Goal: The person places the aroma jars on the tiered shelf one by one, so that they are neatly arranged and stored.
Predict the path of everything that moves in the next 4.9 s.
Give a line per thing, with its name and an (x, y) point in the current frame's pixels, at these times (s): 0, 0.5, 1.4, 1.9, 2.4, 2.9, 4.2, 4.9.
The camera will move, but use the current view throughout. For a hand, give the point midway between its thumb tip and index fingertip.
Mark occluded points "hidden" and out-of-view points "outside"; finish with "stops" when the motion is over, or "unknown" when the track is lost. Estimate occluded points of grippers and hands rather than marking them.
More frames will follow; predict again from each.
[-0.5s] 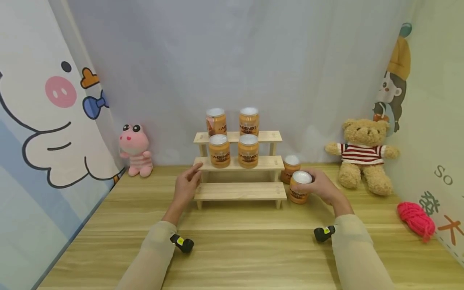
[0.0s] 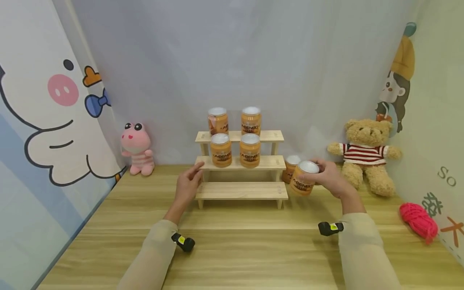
orange aroma jar with white lid: (304, 179) (289, 178) (245, 181) (231, 182) (225, 181) (221, 181) stops
right hand: (294, 169) (279, 168) (235, 172) (222, 175) (216, 172) (213, 171) (260, 173) (292, 159)

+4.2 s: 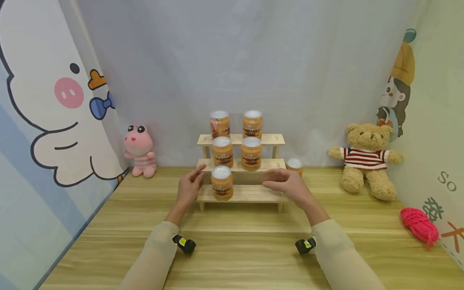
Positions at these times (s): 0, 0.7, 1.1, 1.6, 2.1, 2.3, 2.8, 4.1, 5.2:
orange aroma jar with white lid: (294, 172) (294, 172) (294, 172) (294, 172) (293, 173) (293, 173) (295, 175) (295, 173) (263, 185)
right hand: (261, 175) (293, 162) (297, 162) (292, 161) (285, 164) (285, 163) (285, 163) (286, 162) (255, 175)

